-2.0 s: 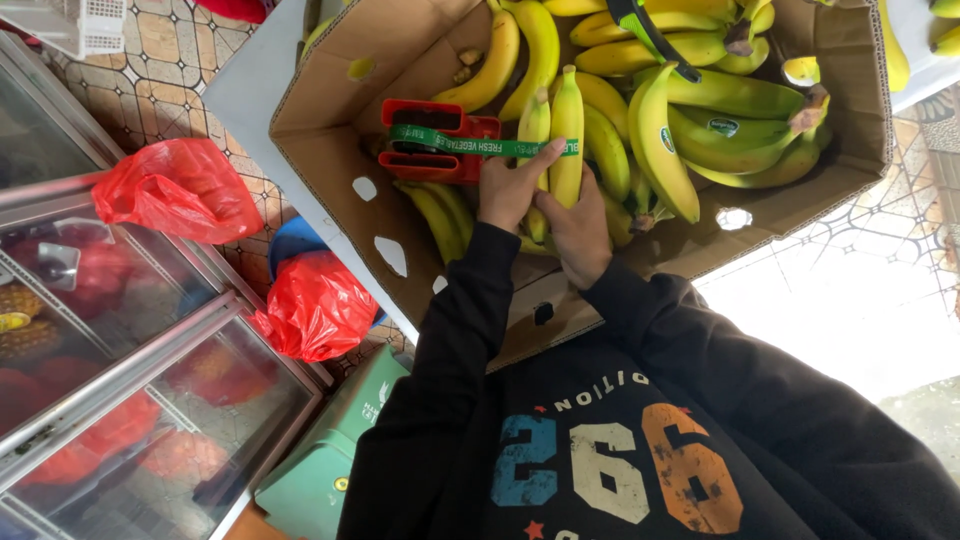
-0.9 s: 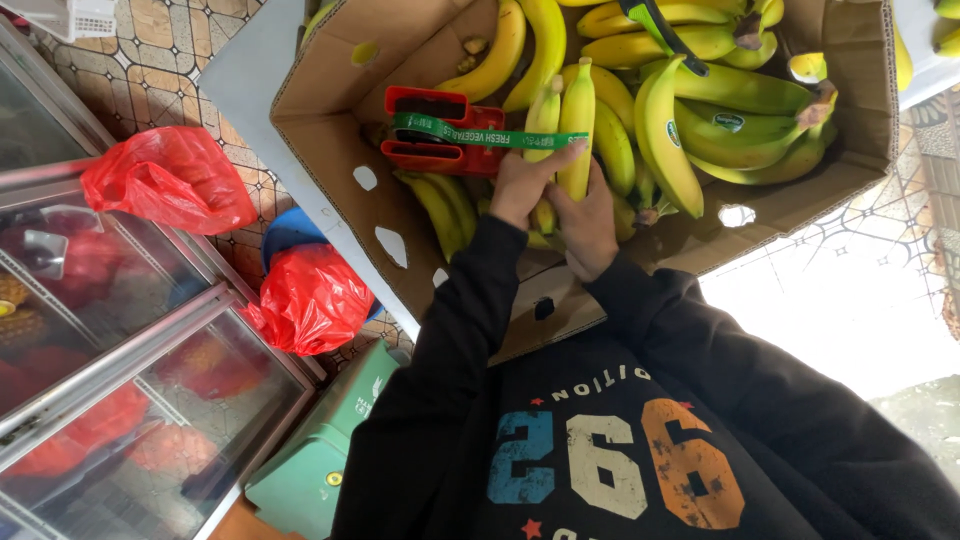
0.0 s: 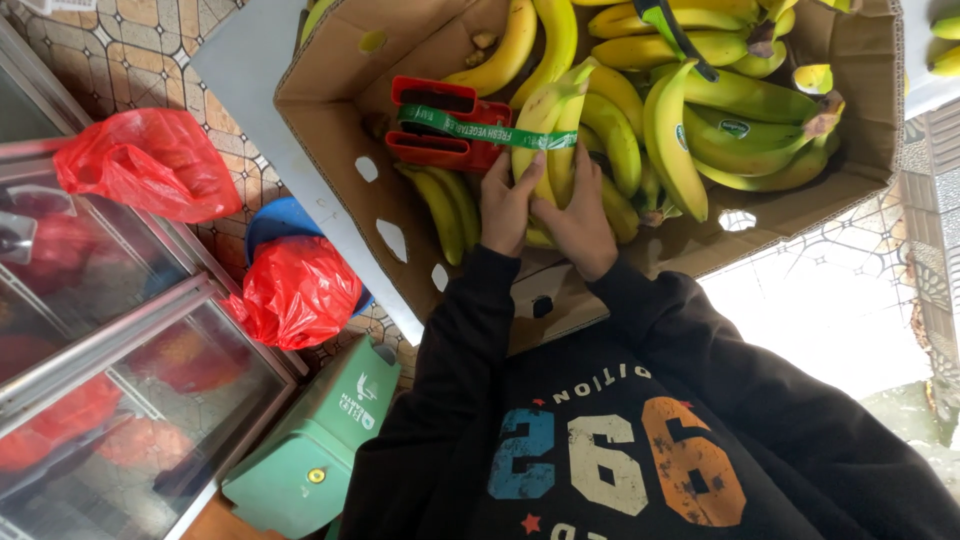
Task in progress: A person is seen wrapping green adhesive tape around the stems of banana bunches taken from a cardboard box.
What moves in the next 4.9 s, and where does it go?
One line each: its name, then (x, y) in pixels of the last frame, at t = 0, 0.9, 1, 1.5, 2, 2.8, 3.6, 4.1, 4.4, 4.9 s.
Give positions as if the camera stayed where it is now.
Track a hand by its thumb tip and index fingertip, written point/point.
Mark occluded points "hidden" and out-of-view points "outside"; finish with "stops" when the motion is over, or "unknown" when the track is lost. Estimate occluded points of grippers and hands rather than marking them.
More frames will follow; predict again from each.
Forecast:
small banana bunch with green tape: (546, 144) (540, 131) (546, 121) (555, 130) (551, 132) (567, 126) (562, 120) stops
left hand: (552, 151)/(541, 132) (522, 148)/(508, 136) (528, 146)/(516, 140) (559, 135)/(540, 124) (553, 123)/(535, 131) (534, 139)/(552, 88) (524, 135)/(528, 89) (524, 135)/(529, 90) (529, 139)/(528, 92) (522, 147)/(505, 88)
right hand: (526, 198)/(577, 135) (527, 164)/(542, 128) (536, 158)/(548, 130) (558, 162)/(544, 155) (564, 155)/(545, 156) (575, 151)/(554, 141) (577, 145)/(553, 128) (578, 150)/(555, 128) (594, 148)/(562, 124) (598, 141)/(558, 118)

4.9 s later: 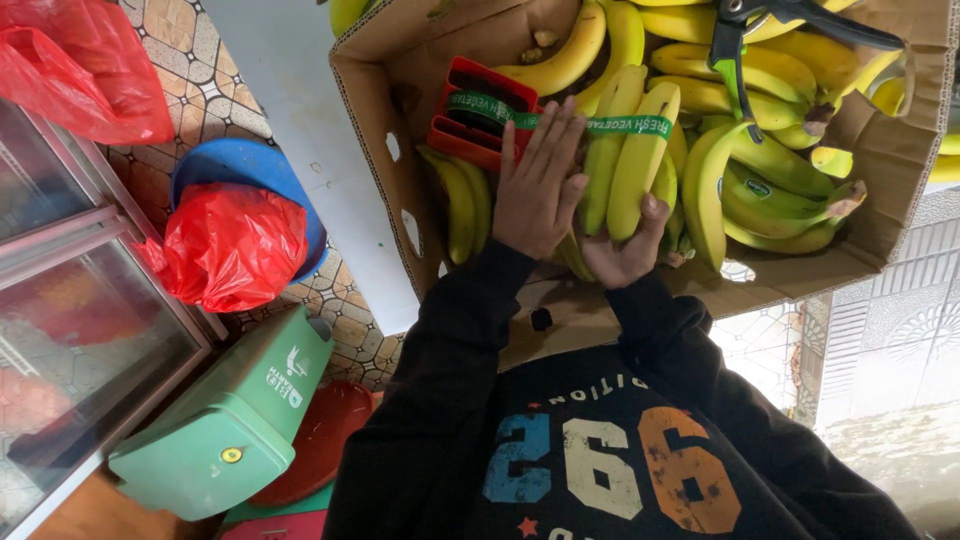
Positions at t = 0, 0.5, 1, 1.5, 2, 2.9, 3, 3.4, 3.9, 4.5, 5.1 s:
small banana bunch with green tape: (627, 153) (627, 156) (630, 152) (634, 153) (626, 161) (624, 167) (624, 168) (618, 165) (616, 163) (598, 144) (619, 132)
left hand: (586, 177)/(582, 113) (545, 163)/(538, 110) (593, 182)/(589, 121) (598, 187)/(592, 126) (602, 190)/(593, 129) (596, 193)/(599, 137) (598, 193)/(599, 137) (590, 198)/(564, 172) (632, 238)/(595, 176) (592, 210)/(566, 163) (599, 185)/(591, 153)
right hand: (655, 186)/(618, 152) (646, 196)/(609, 158) (656, 196)/(626, 163) (658, 194)/(629, 165) (660, 189)/(622, 163) (671, 166)/(615, 147) (668, 167)/(619, 150) (658, 172)/(600, 160) (658, 177)/(619, 161) (560, 184)/(620, 159) (616, 180)/(601, 170)

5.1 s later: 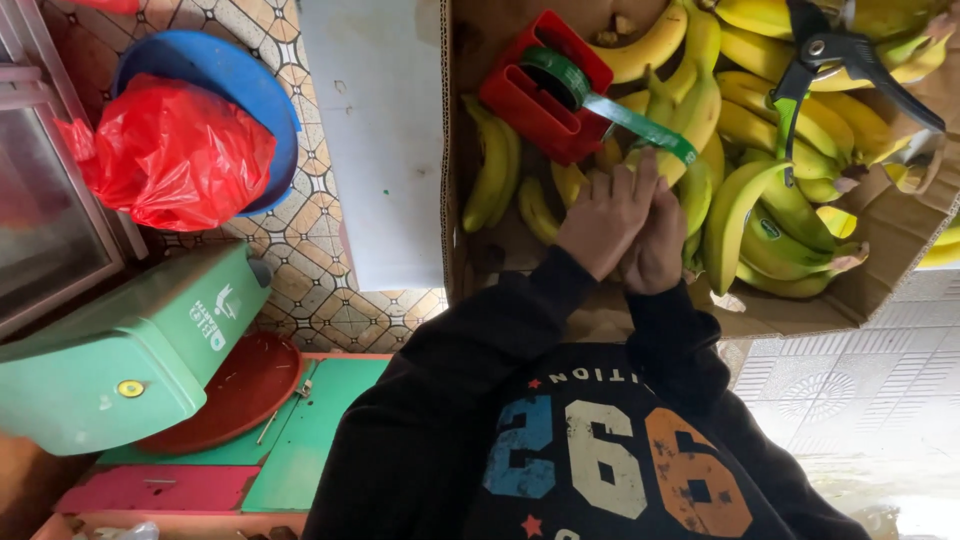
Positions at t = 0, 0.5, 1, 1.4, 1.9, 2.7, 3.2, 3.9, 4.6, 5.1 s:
small banana bunch with green tape: (678, 135) (680, 139) (685, 135) (687, 141) (656, 166) (656, 173) (660, 174) (735, 231) (741, 279) (732, 267)
red tape dispenser with green tape: (546, 87) (546, 87) (546, 87) (546, 87) (552, 80) (549, 80) (543, 79) (564, 97) stops
left hand: (648, 180)/(653, 146) (652, 242)/(665, 170) (676, 218)/(686, 142) (668, 211)/(680, 156) (647, 113)/(605, 47) (636, 131)/(590, 50) (600, 135)/(581, 48) (705, 182)/(683, 183) (723, 251)/(715, 248) (692, 226)/(682, 227)
right hand: (656, 182)/(639, 170) (685, 177)/(654, 159) (693, 178)/(656, 146) (677, 175)/(646, 146) (660, 184)/(641, 157) (658, 189)/(638, 164) (665, 189)/(640, 164) (751, 268)/(709, 201) (745, 301)/(713, 243) (729, 298)/(700, 229)

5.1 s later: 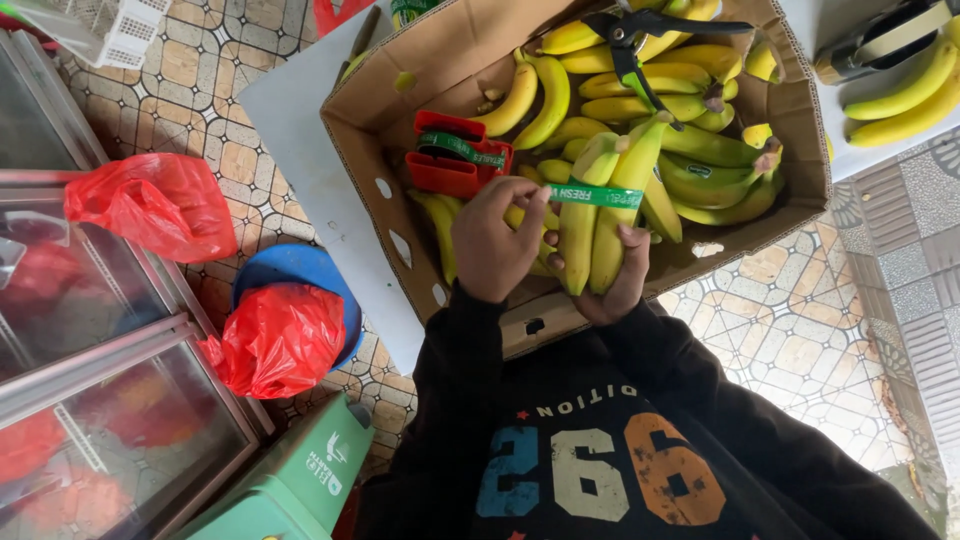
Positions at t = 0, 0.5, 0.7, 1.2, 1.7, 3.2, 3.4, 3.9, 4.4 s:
small banana bunch with green tape: (605, 207) (597, 203) (595, 209) (581, 230) (560, 262) (594, 272) (437, 201) (277, 117) (304, 127)
left hand: (541, 190)/(537, 195) (529, 184)/(528, 191) (531, 185)/(532, 193) (536, 202)/(543, 210) (442, 232)/(533, 191) (603, 266)/(555, 227) (491, 201)/(406, 137) (301, 99)/(275, 104) (321, 102)/(321, 108)
right hand: (623, 232)/(577, 194) (616, 228)/(571, 190) (620, 234)/(569, 195) (611, 251)/(554, 214) (588, 270)/(529, 244) (605, 337)/(573, 262) (598, 253)/(576, 209) (617, 206)/(619, 189) (600, 229)/(604, 212)

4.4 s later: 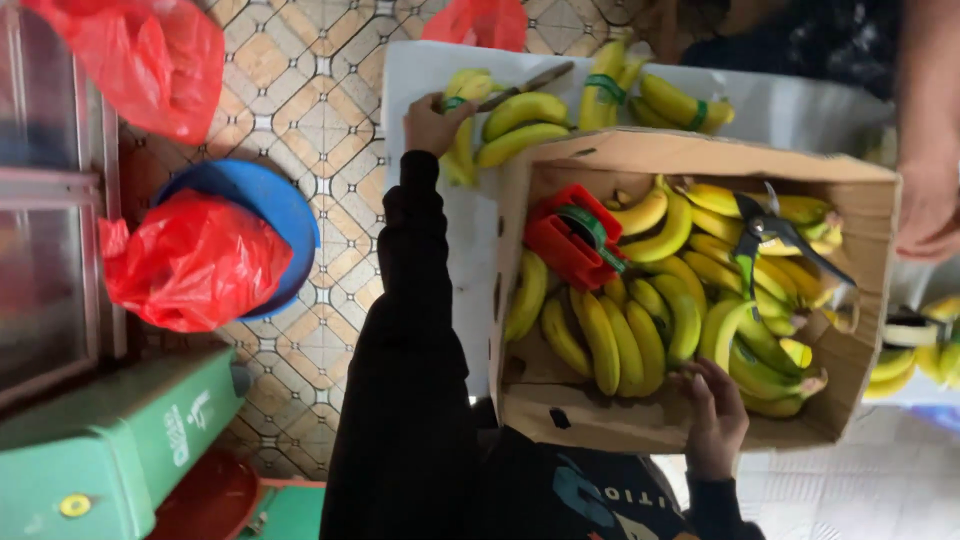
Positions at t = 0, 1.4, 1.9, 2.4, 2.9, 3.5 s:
small banana bunch with green tape: (462, 123) (445, 100) (445, 100) (445, 100) (445, 100) hidden
pair of untaped bananas: (522, 127) (522, 127) (548, 116) (544, 110) (531, 105) (534, 124)
left hand: (477, 104)/(460, 104) (503, 153)/(548, 99) (494, 172)/(535, 94) (497, 163)/(531, 83) (497, 150)/(504, 78) (459, 176)/(453, 68)
right hand: (698, 378)/(697, 361) (671, 359)/(673, 341) (679, 380)/(684, 360) (686, 382)/(688, 361) (686, 381)/(688, 360) (671, 360)/(664, 340)

